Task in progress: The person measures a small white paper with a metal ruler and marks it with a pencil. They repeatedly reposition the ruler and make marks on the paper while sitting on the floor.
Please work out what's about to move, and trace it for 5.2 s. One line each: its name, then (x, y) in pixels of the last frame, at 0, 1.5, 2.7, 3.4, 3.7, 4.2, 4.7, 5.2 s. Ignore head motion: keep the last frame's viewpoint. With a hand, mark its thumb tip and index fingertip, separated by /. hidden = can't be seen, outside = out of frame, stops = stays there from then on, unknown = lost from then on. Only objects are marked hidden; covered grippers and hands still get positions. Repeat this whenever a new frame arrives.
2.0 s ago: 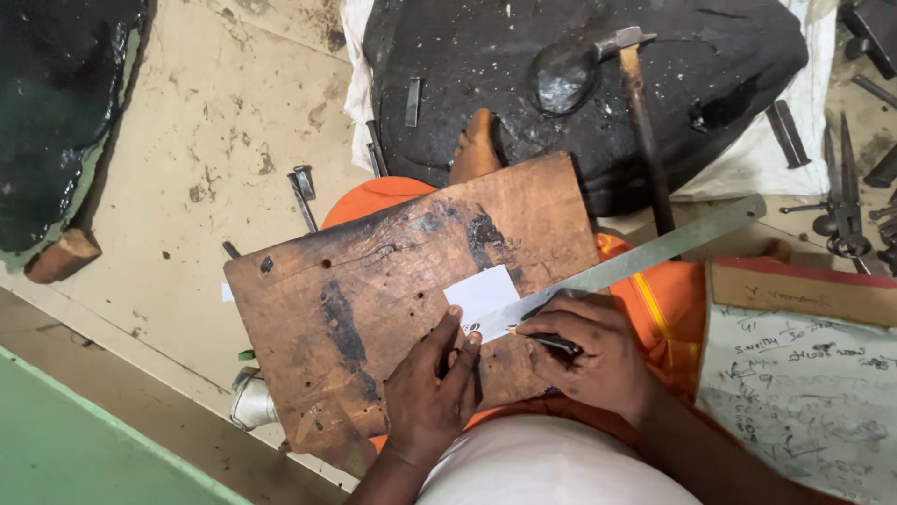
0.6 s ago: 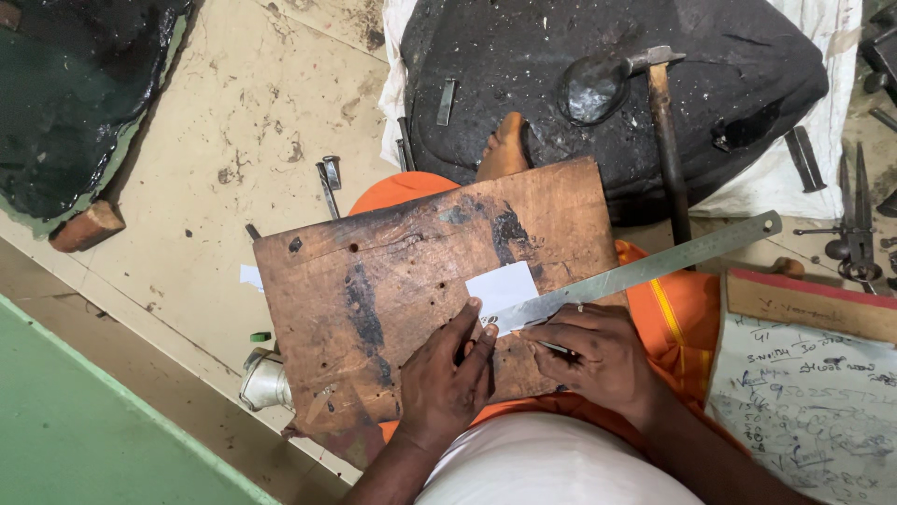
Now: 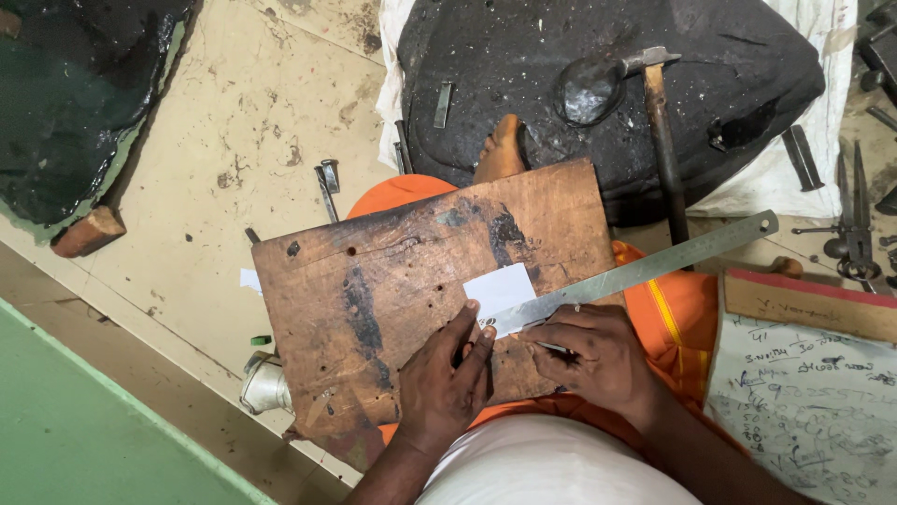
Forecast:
metal ruler: (628, 274) hidden hidden (543, 306) (548, 307) (549, 311) (542, 321) (538, 324)
pencil: (554, 348) hidden hidden (659, 286) (661, 288) (660, 291) (657, 300) (653, 306)
silvery white ridged cylinder: (266, 384) (266, 384) (288, 345) (347, 358) (347, 359) (351, 364) (361, 364) (362, 364)
left hand: (479, 354)/(495, 322) (203, 322)/(196, 327) (235, 315)/(255, 283) (271, 330)/(320, 287) (276, 332)/(322, 287) (281, 335)/(323, 292) (289, 331)/(336, 294) (291, 330)/(337, 293)

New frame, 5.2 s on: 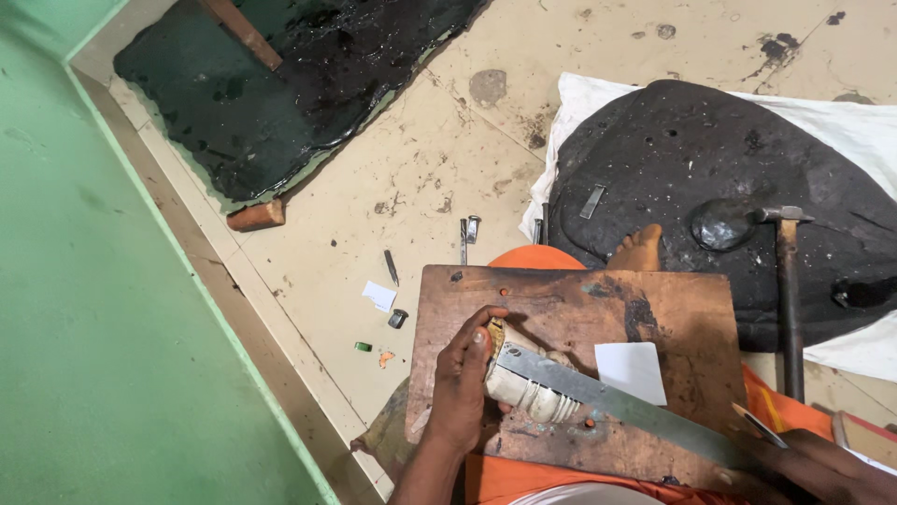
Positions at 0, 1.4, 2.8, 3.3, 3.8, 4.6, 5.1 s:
metal ruler: (634, 411) (781, 455) (734, 387) (739, 388) (740, 391) (743, 390) (752, 388)
pencil: (760, 426) outside (808, 359) (811, 363) (809, 363) (806, 363) (836, 346)
silvery white ridged cylinder: (530, 375) (393, 392) (384, 374) stops
left hand: (480, 329)/(507, 316) (401, 353)/(394, 353) (559, 354)/(592, 315) (599, 391)/(606, 381) (598, 396)/(604, 387) stops
right hand: (745, 473)/(726, 433) outside/(862, 489) (821, 404)/(791, 366) (820, 411)/(794, 373) (820, 412)/(794, 372) (816, 413)/(788, 366) (822, 408)/(803, 351)

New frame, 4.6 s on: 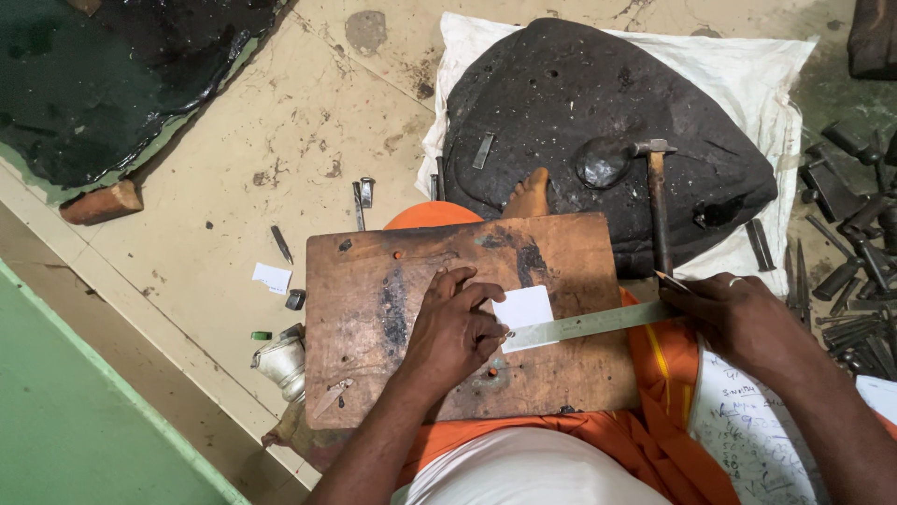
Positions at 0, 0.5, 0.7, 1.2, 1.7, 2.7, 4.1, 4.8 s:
metal ruler: (624, 317) (630, 314) (630, 312) (629, 312) (628, 314) (628, 314) (518, 299) (509, 302)
pencil: (674, 283) (695, 264) (660, 290) (573, 354) (568, 357) hidden (554, 353) (553, 349)
left hand: (498, 345)/(500, 334) (494, 342)/(499, 337) (495, 342)/(501, 337) (489, 345)/(499, 338) (494, 346)/(498, 340) (493, 342)/(499, 338) (512, 345)/(515, 308) (522, 390)/(505, 296)
right hand: (683, 326)/(660, 289) (686, 321)/(670, 273) (670, 322)/(649, 289) (555, 363)/(553, 346) (552, 363)/(548, 346) (610, 334)/(595, 318) (537, 408)/(540, 357) (526, 403)/(537, 336)

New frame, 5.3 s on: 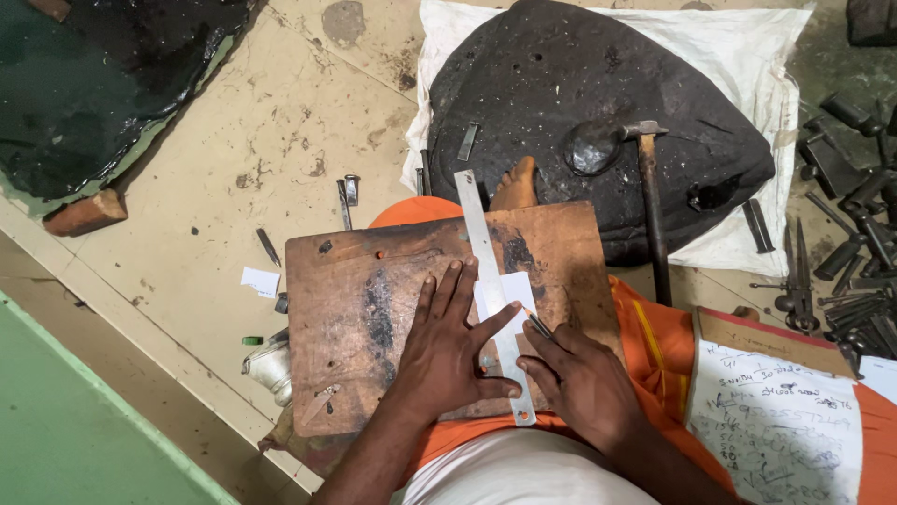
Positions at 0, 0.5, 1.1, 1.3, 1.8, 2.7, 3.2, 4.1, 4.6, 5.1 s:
metal ruler: (495, 297) (489, 296) (492, 292) (492, 291) (492, 291) (493, 292) (493, 291) (492, 291) (572, 248) (660, 233)
left hand: (514, 400)/(517, 303) (505, 400)/(494, 281) (509, 397)/(490, 276) (510, 397)/(487, 276) (511, 398)/(472, 263) (510, 398)/(477, 268) (507, 395)/(478, 270) (499, 379)/(474, 271) (498, 338)/(484, 279) (501, 330)/(500, 286)
right hand: (524, 368)/(527, 328) (522, 374)/(527, 326) (522, 373)/(528, 327) (522, 374)/(529, 325) (523, 373)/(528, 327) (523, 372)/(529, 327) (609, 338)/(604, 300) (500, 341)/(526, 285) (625, 306)/(637, 278) (708, 311)/(708, 303)

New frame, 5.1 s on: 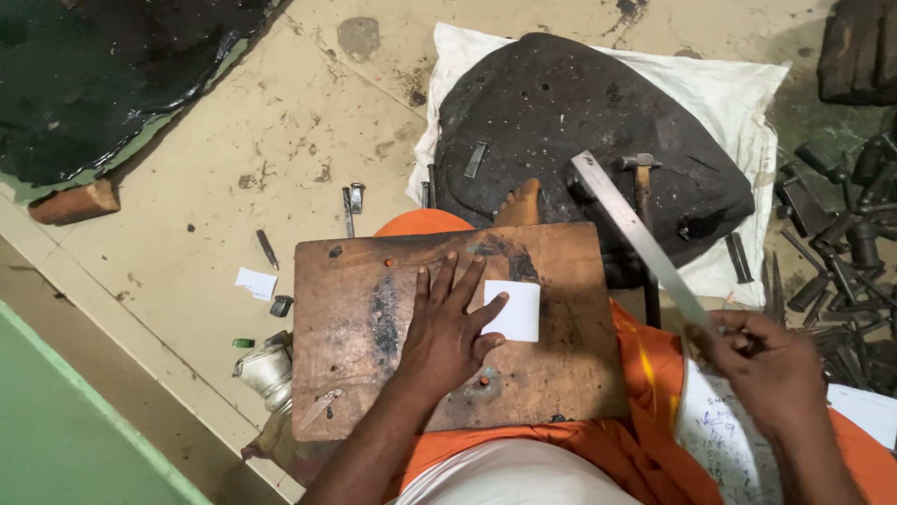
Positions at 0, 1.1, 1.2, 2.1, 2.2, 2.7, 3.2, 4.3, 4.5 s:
metal ruler: (655, 258) (629, 350) (628, 350) (616, 349) (616, 350) (614, 345) (615, 344) (563, 280) (518, 289)
small folded white paper: (512, 310) (512, 302) (512, 303) (513, 301) (513, 301) (513, 301) (512, 301) (527, 296) (528, 296)
pencil: hidden (718, 336) (715, 336) (700, 335) (700, 335) (698, 323) hidden hidden hidden
left hand: (503, 342)/(504, 299) (500, 329)/(505, 293) (500, 327)/(505, 293) (501, 326)/(507, 292) (500, 326)/(508, 292) (501, 326)/(507, 292) (502, 327)/(507, 292) (518, 318)/(506, 272) (513, 312)/(499, 260)
right hand: (697, 332)/(696, 326) (693, 384)/(705, 352) (690, 383)/(703, 352) (681, 380)/(706, 340) (681, 380)/(707, 339) (683, 374)/(693, 343) (683, 377)/(697, 352) (591, 363)/(596, 351) (539, 362)/(538, 350)

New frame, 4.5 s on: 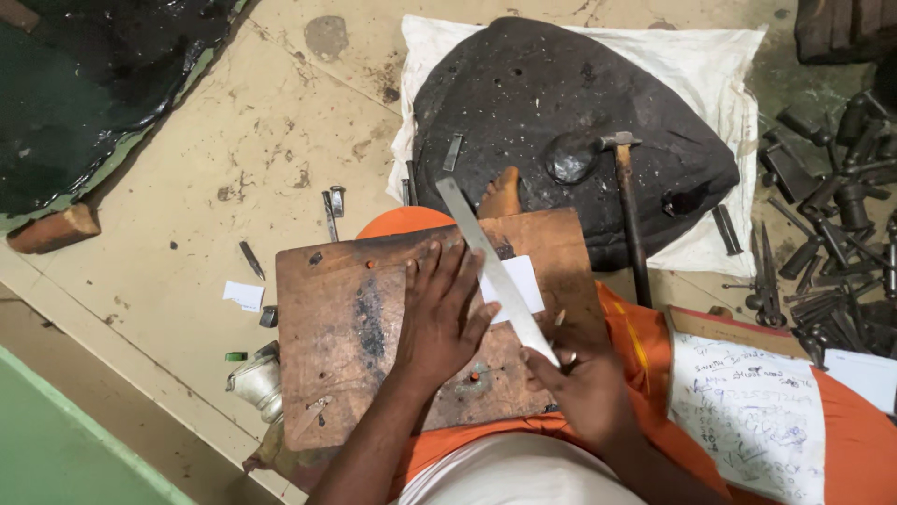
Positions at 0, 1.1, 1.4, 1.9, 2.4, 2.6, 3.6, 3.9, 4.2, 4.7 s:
metal ruler: (502, 281) (501, 298) stops
pencil: hidden (559, 326) (559, 324) (559, 324) (563, 292) (527, 277) (512, 275) (534, 340) (526, 303) (514, 247)
left hand: (498, 305)/(480, 253) (520, 371)/(493, 262) (523, 372)/(491, 263) (522, 370)/(493, 262) (521, 368)/(492, 261) (518, 368)/(493, 261) (516, 366)/(491, 261) stops
right hand: (528, 353)/(527, 340) (533, 346)/(544, 311) (533, 347)/(543, 309) (533, 347)/(544, 311) (565, 316)/(554, 279) (534, 288)/(529, 269) (523, 292)/(520, 279) (545, 349)/(528, 330) (555, 316)/(545, 295) (514, 304)/(506, 256)

